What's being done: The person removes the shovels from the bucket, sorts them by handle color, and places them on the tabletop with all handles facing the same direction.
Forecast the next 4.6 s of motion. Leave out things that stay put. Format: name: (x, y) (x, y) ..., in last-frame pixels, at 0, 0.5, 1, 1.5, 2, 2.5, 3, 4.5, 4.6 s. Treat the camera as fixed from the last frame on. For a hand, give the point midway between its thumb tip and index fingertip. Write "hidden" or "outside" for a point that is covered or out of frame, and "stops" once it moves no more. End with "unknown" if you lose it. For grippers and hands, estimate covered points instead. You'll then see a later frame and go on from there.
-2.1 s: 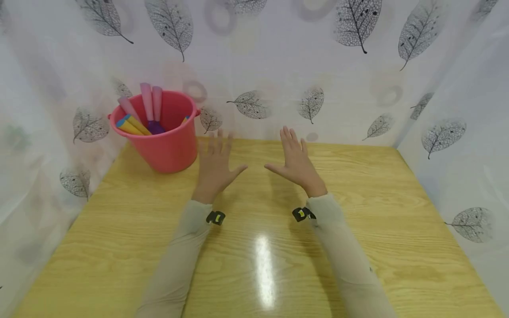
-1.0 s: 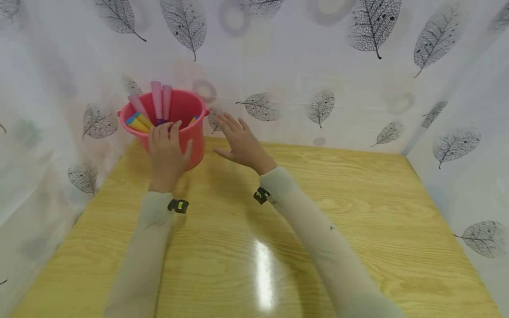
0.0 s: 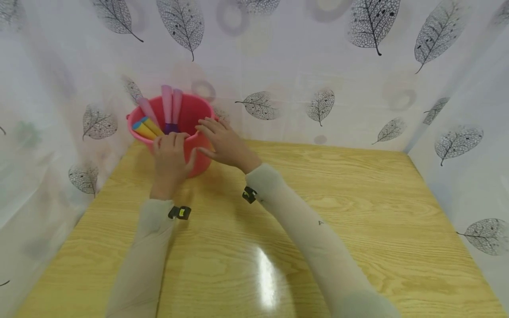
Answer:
pink plastic bucket: (175, 134) (183, 138) (194, 142) (202, 146) (203, 150) (208, 155) (214, 159) (226, 166) (227, 166)
green shovel with yellow handle: (154, 127) (162, 133) (173, 136) (182, 141) (185, 150) (191, 158) (197, 164) (211, 172) (212, 172)
green shovel with yellow handle: (147, 133) (155, 137) (167, 141) (176, 147) (180, 156) (187, 165) (193, 171) (209, 180) (210, 180)
left hand: (190, 142) (198, 146) (203, 152) (214, 158) (224, 162) (234, 170) (242, 174) (258, 184) (257, 184)
right hand: (196, 138) (203, 145) (214, 149) (225, 154) (231, 156) (240, 161) (247, 165) (264, 173) (265, 173)

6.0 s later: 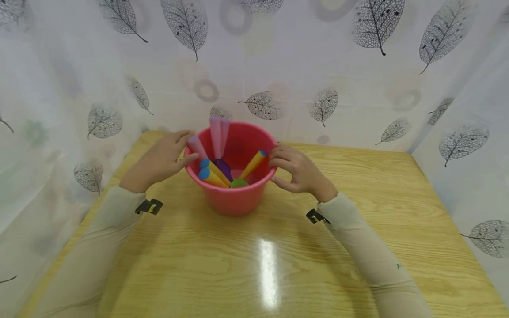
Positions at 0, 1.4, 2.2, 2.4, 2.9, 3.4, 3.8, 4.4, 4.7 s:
right hand: (269, 173) (269, 173) (248, 159) (244, 160) (246, 170) (251, 162) (249, 164) (231, 168) (211, 160)

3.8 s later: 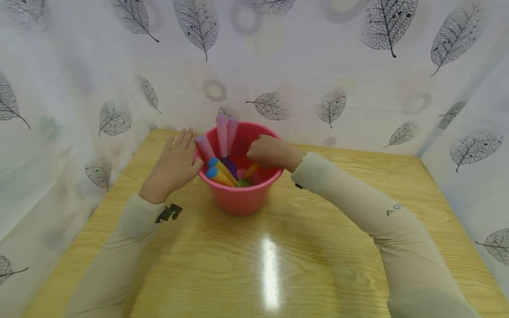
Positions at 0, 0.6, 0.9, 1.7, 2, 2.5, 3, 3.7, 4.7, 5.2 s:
green shovel with yellow handle: (228, 175) (228, 175) (228, 175) (236, 174) (249, 172) (254, 168) (255, 171) (258, 163) (262, 145) (282, 138)
right hand: (256, 164) (238, 167) (219, 159) (223, 165) (237, 159) (248, 159) (247, 163) (257, 150) (285, 137) (307, 135)

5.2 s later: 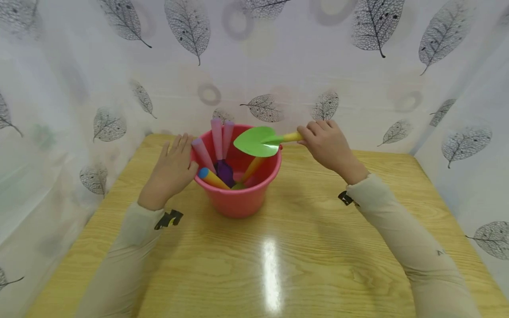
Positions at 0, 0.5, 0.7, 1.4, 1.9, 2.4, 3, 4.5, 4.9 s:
green shovel with yellow handle: (275, 140) (310, 134) (315, 135) (314, 147) (315, 153) (318, 156) (319, 159) stops
right hand: (299, 136) (331, 132) (335, 135) (330, 146) (330, 154) (332, 158) (333, 159) (332, 164) (330, 164)

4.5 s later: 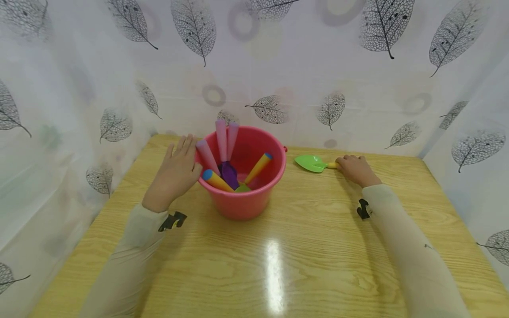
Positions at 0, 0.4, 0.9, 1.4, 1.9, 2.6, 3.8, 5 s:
right hand: (337, 166) (336, 166) (337, 164) (327, 153) (301, 138) (246, 153) (247, 177) (207, 181)

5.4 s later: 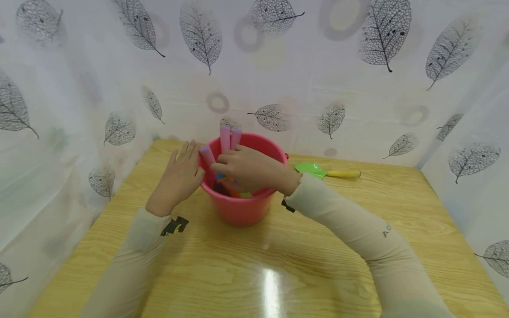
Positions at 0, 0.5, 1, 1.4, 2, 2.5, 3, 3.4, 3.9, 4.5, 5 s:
green shovel with yellow handle: (231, 188) (242, 187) (247, 184) (248, 181) (249, 181) (251, 184) (252, 184) (253, 171) (254, 167) (255, 165) (256, 162)
right hand: (220, 178) (233, 170) (241, 167) (244, 167) (247, 170) (248, 176) (251, 174) (258, 157) (267, 155) (276, 158) (277, 158)

